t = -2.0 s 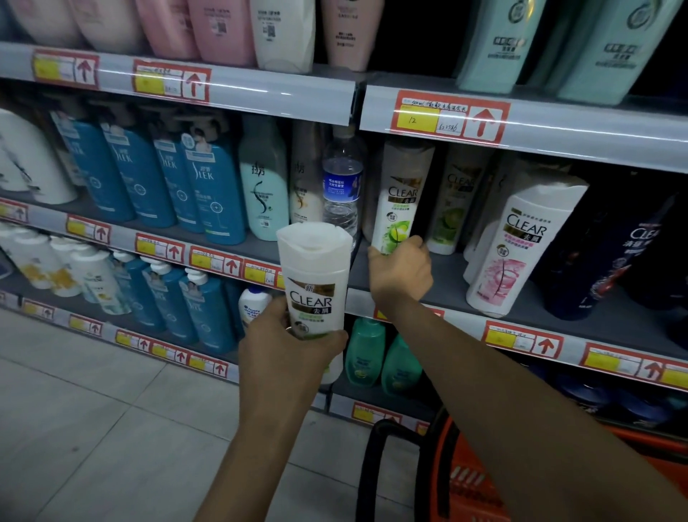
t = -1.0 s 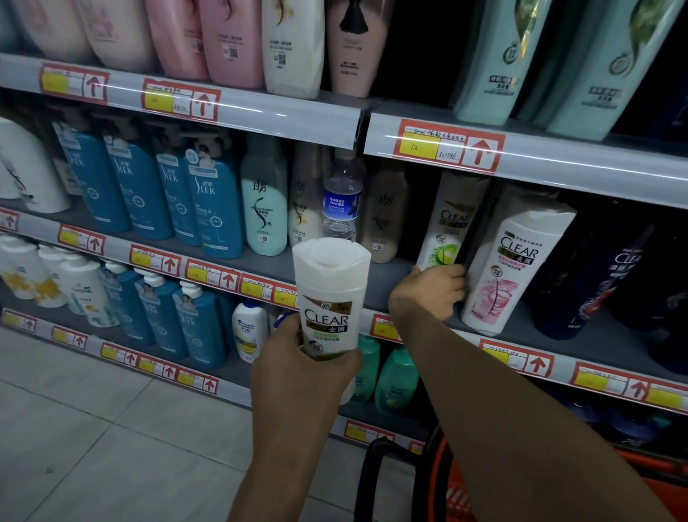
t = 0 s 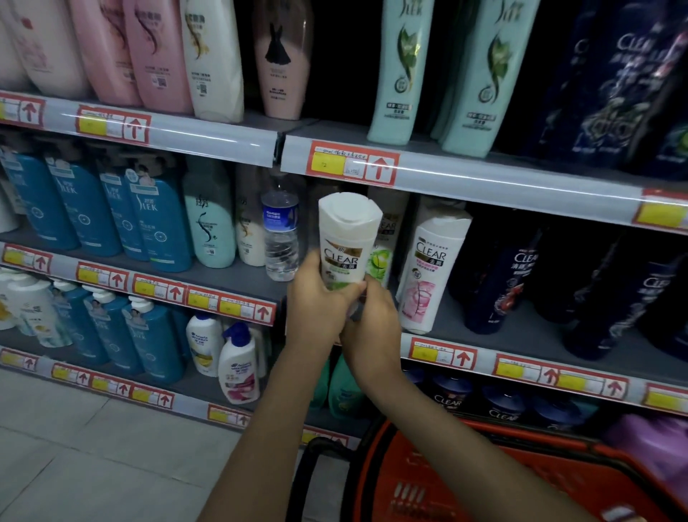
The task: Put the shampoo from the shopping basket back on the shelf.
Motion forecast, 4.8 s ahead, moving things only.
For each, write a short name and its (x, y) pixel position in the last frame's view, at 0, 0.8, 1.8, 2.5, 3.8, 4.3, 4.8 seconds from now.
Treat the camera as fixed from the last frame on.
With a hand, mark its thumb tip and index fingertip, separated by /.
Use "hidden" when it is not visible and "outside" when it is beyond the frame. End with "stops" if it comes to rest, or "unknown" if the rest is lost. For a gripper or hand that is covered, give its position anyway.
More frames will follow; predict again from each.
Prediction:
white Clear shampoo bottle with lime label: (346, 253) (378, 242) (380, 249) stops
white Clear shampoo bottle with pink label: (429, 267) (429, 267) (429, 267) (433, 270) (292, 285) (261, 279) (262, 275)
white Clear shampoo bottle with pink label: (419, 253) (419, 253) (419, 253) (419, 253) (430, 253) (337, 250) (316, 242)
left hand: (363, 287)/(342, 260) (379, 275)/(378, 256) (384, 328)/(383, 303) (464, 304)/(424, 282) (338, 310)/(296, 287) (317, 299)/(264, 282) (314, 296)/(265, 277)
right hand: (343, 305)/(354, 280) (371, 286)/(381, 289) (412, 353)/(434, 314) (585, 429)/(582, 363) (412, 283)/(436, 275) (328, 293)/(343, 268) (309, 283)/(330, 267)

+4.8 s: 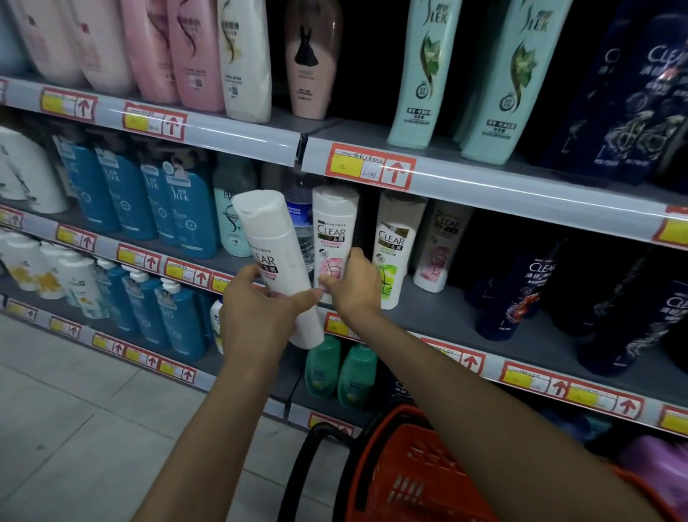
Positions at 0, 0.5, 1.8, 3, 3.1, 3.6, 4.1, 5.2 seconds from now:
white Clear shampoo bottle with pink label: (278, 268) (309, 288) (320, 278) (262, 275) (251, 270) (267, 267) (314, 266) (398, 282)
white Clear shampoo bottle with pink label: (332, 239) (336, 242) (336, 242) (332, 243) (329, 246) (447, 286) (447, 259) (440, 253)
left hand: (325, 291)/(281, 269) (344, 317)/(309, 286) (353, 308)/(319, 281) (305, 299)/(266, 275) (298, 295)/(259, 274) (315, 293)/(272, 273) (347, 295)/(310, 274) (419, 312)/(384, 290)
right hand: (324, 277)/(345, 263) (431, 309)/(435, 299) (425, 277)/(442, 281) (312, 275)/(336, 270) (312, 281)/(336, 274) (412, 315)/(431, 308) (423, 288)/(444, 283) (429, 286)/(453, 279)

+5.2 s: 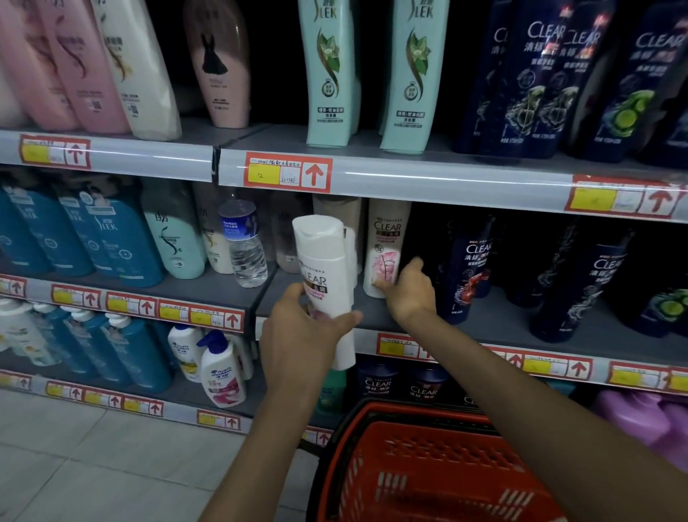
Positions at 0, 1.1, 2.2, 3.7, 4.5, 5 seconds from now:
white Clear shampoo bottle with pink label: (326, 288) (386, 256) stops
navy Clear shampoo bottle with red emblem: (467, 271) (467, 271) (467, 271) (398, 323) (347, 299) (349, 295)
navy Clear shampoo bottle with red emblem: hidden hidden hidden (481, 266) (449, 249) (444, 248)
left hand: (360, 313)/(324, 295) (388, 295)/(387, 284) (418, 346)/(400, 308) (441, 348)/(401, 330) (383, 327)/(359, 309) (388, 321)/(361, 299)
right hand: (381, 282)/(404, 271) (382, 289)/(389, 293) (473, 376)/(484, 324) (499, 365)/(495, 340) (437, 281)/(453, 285) (438, 283)/(454, 284)

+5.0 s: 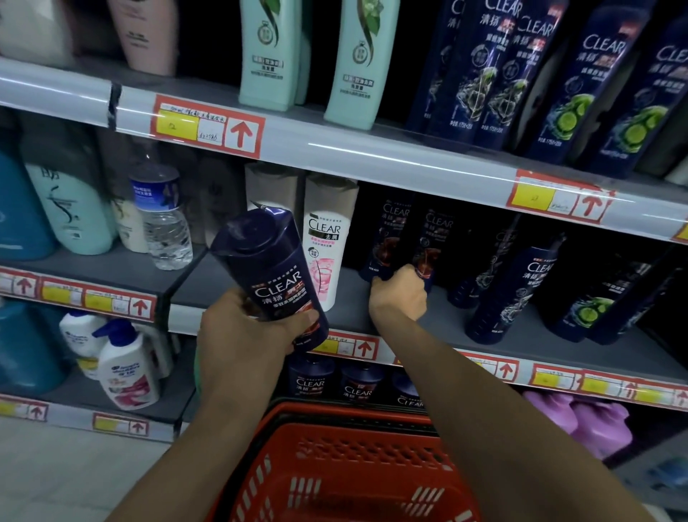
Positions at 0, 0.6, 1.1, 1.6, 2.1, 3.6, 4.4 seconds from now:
navy Clear shampoo bottle with red emblem: (274, 280) (315, 284) (365, 282) (418, 295) (419, 271) (401, 252) (401, 249)
navy Clear shampoo bottle with red emblem: (387, 239) (401, 235) (401, 235) (401, 235) hidden hidden hidden
left hand: (317, 312)/(289, 287) (348, 319)/(324, 296) (381, 322)/(361, 291) (425, 331)/(403, 297) (404, 302)/(394, 270) (367, 305)/(369, 287) (369, 317)/(372, 281)
right hand: (381, 278)/(397, 281) (420, 282)/(435, 284) (427, 290)/(434, 278) (412, 331)/(414, 296) (412, 312)/(408, 292) (387, 296)/(399, 283) (401, 319)/(394, 284)

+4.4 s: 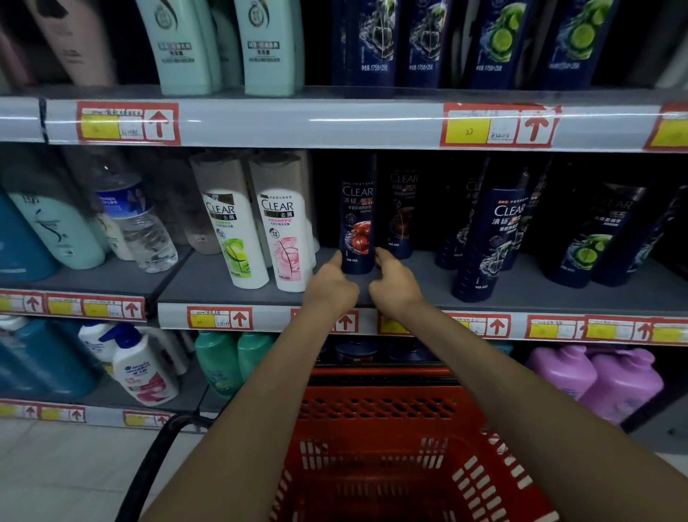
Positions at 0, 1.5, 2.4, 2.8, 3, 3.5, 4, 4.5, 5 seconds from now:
navy Clear shampoo bottle with red emblem: (358, 215) (381, 207) stops
navy Clear shampoo bottle with silver emblem: (492, 237) (492, 237) (416, 259) (382, 289) (383, 287) (379, 284) (385, 281) (402, 287) (406, 286)
navy Clear shampoo bottle with silver emblem: (460, 221) (460, 221) (460, 221) (467, 215) (466, 215) (462, 209) stops
navy Clear shampoo bottle with silver emblem: (527, 215) (527, 215) (527, 215) (527, 215) (527, 215) (527, 215) (527, 215) (519, 214) (503, 210)
left hand: (346, 290)/(351, 255) (515, 336)/(467, 263) (454, 287)/(431, 268) (425, 315)/(406, 295) (429, 316)/(410, 297) (422, 318)/(403, 300) (428, 317)/(411, 293) (444, 326)/(424, 301) (446, 324)/(425, 305)
right hand: (381, 288)/(372, 254) (535, 371)/(537, 288) (503, 290)/(501, 263) (456, 266)/(474, 262) (456, 260)/(477, 262) (452, 249)/(472, 253) (457, 256)/(470, 260) (496, 261)/(522, 263) (489, 251)/(506, 254)

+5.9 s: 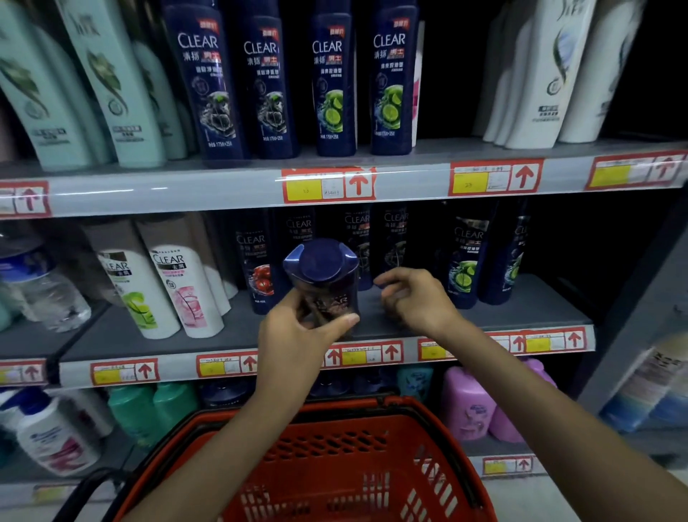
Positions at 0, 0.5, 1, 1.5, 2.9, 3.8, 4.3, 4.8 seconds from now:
navy Clear shampoo bottle with silver emblem: (326, 285) (367, 262) (367, 266) (366, 262) (362, 254) stops
navy Clear shampoo bottle with lime emblem: (466, 258) (466, 258) (466, 258) (466, 258) (466, 258) (461, 253) (411, 270) (403, 271)
left hand: (356, 319)/(336, 300) (392, 289)/(367, 274) (356, 303)/(348, 293) (347, 316)/(346, 290) (419, 322)/(382, 285) (480, 280)/(449, 276) (431, 302)/(403, 304) (424, 301)/(400, 299)
right hand: (395, 300)/(376, 287) (366, 314)/(372, 298) (368, 310)/(391, 306) (371, 320)/(375, 302) (430, 330)/(449, 282) (495, 317)/(483, 308) (454, 299)/(457, 269) (474, 280)/(477, 274)

